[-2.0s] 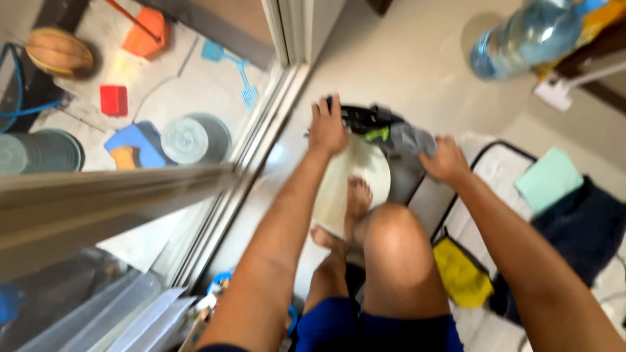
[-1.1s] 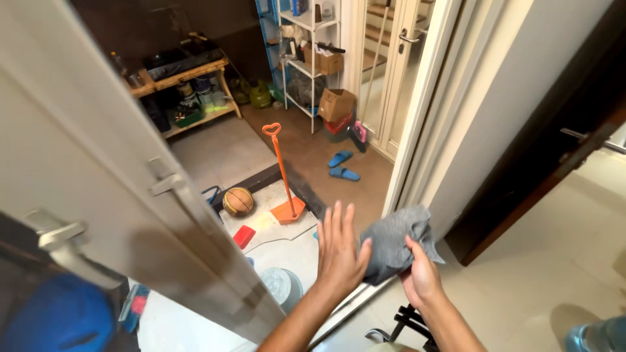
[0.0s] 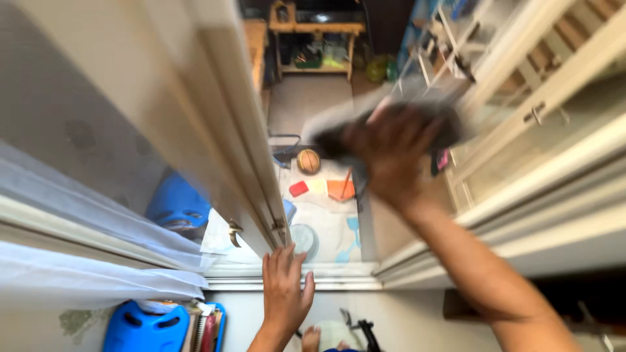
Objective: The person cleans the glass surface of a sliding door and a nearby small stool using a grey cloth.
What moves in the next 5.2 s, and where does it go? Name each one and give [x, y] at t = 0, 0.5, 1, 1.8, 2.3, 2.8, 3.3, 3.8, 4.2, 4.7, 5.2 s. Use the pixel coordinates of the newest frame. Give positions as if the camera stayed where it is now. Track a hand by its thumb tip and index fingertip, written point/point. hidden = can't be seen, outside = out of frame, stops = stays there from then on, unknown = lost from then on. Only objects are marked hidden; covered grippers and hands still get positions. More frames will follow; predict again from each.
grey cloth: [386, 127] [347, 166] [332, 121] outside outside [409, 182] [431, 156] [341, 193] [286, 215] [266, 223] [436, 208]
left hand: [311, 271]/[305, 251] [295, 256]/[290, 240] [298, 254]/[296, 238] [335, 247]/[335, 234] [315, 244]/[313, 234] [317, 255]/[318, 242] [326, 252]/[323, 241] [287, 282]/[281, 275] [224, 327]/[217, 316] [214, 331]/[211, 321] [217, 340]/[217, 328]
right hand: [346, 160]/[353, 124] [324, 180]/[306, 157] [338, 181]/[340, 155] [548, 74]/outside [543, 50]/outside [376, 191]/[382, 169] [395, 177]/[407, 148] unknown

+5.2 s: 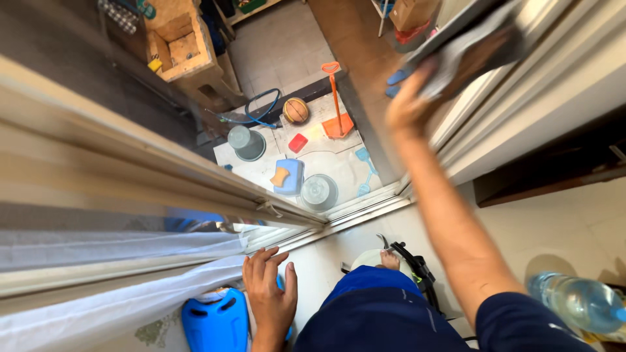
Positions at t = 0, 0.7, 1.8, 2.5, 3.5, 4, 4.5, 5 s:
grey cloth: [468, 51] [451, 58] [446, 70] [421, 58] [239, 185] [305, 180] [489, 108] [435, 139]
left hand: [289, 265]/[285, 256] [289, 266]/[287, 258] [294, 256]/[292, 247] [298, 248]/[293, 240] [277, 285]/[268, 281] [308, 206]/[315, 186] [473, 139]/[496, 119] [420, 161]/[441, 144]
right hand: [391, 87]/[431, 64] [435, 70]/[478, 59] [400, 103]/[441, 74] [372, 119]/[414, 59] [240, 196]/[220, 186] [369, 240]/[357, 218] [489, 262]/[492, 248] [507, 245]/[509, 228]

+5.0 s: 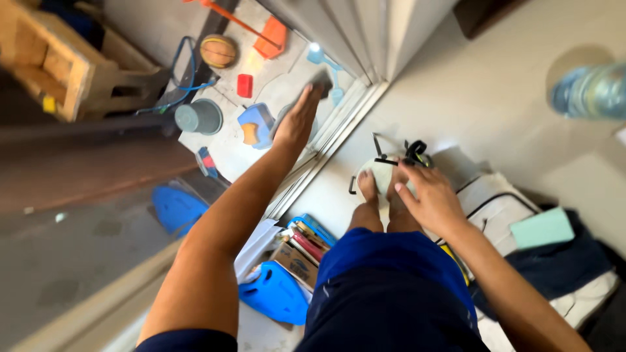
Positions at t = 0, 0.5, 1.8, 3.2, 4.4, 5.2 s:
grey cloth: [305, 96] [273, 164] [306, 137] [146, 80] hidden hidden
left hand: [304, 127]/[314, 98] [262, 189]/[274, 170] [301, 151]/[315, 125] [183, 155]/[134, 112] [71, 286]/[16, 299] [82, 313]/[25, 329]
right hand: [398, 188]/[401, 166] [405, 191]/[411, 173] [435, 176]/[437, 160] [213, 154]/[179, 114] unknown

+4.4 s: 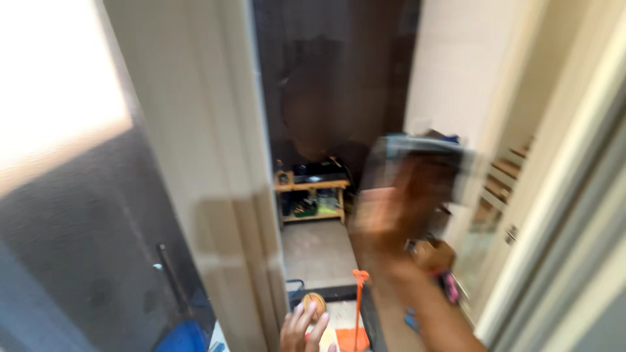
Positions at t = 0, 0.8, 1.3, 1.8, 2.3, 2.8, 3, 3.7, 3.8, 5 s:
grey cloth: [416, 181] [477, 210] [491, 230] [462, 183] [400, 152] [376, 160] [357, 171] [380, 245] [367, 263] [503, 343]
left hand: [334, 339]/[325, 316] outside/[335, 335] outside/[328, 336] outside outside outside outside outside outside/[379, 348] outside/[406, 341]
right hand: [390, 188]/[411, 160] [430, 223]/[440, 192] [449, 233]/[468, 203] [419, 207]/[430, 174] [342, 187]/[350, 163] [329, 201]/[322, 184] [319, 190]/[326, 174] [404, 312]/[416, 285] [402, 339]/[406, 307] outside/[474, 327]

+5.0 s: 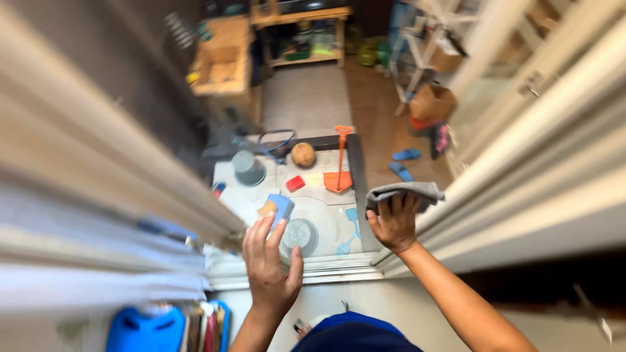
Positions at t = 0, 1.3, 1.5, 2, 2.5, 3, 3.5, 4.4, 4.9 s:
grey cloth: [403, 196] [324, 195] [459, 124] [337, 170] [450, 179] [228, 91] [208, 25] [134, 167] [258, 209]
left hand: [294, 247]/[279, 220] [278, 256]/[255, 240] [283, 251]/[266, 231] [289, 249]/[284, 224] [280, 252]/[274, 230] [203, 225]/[202, 198] [148, 254]/[153, 229] [161, 178]/[140, 158] [262, 217]/[284, 199]
right hand: [368, 205]/[380, 182] [312, 196]/[300, 192] [401, 150]/[440, 123] [343, 198]/[369, 173] [418, 175]/[461, 169] [218, 133]/[209, 96] [170, 75]/[175, 26] [302, 249]/[294, 239] [347, 289]/[335, 284]

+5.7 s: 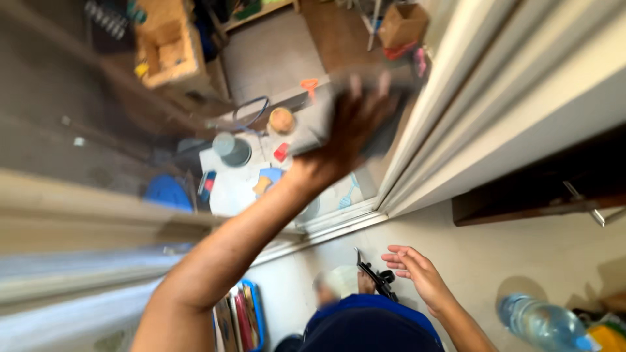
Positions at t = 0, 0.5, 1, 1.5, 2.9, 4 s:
grey cloth: [357, 117] [343, 184] [345, 163] [281, 95] [361, 214] [455, 262]
left hand: [367, 155]/[387, 105] [364, 196]/[386, 184] [351, 168]/[376, 151] [267, 112]/[276, 77] [352, 220]/[358, 217] [455, 255]/[453, 244]
right hand: [403, 250]/[389, 246] [435, 267]/[421, 260] [428, 252]/[413, 245] [426, 225]/[412, 224] [435, 253]/[423, 248] [474, 257]/[462, 252]

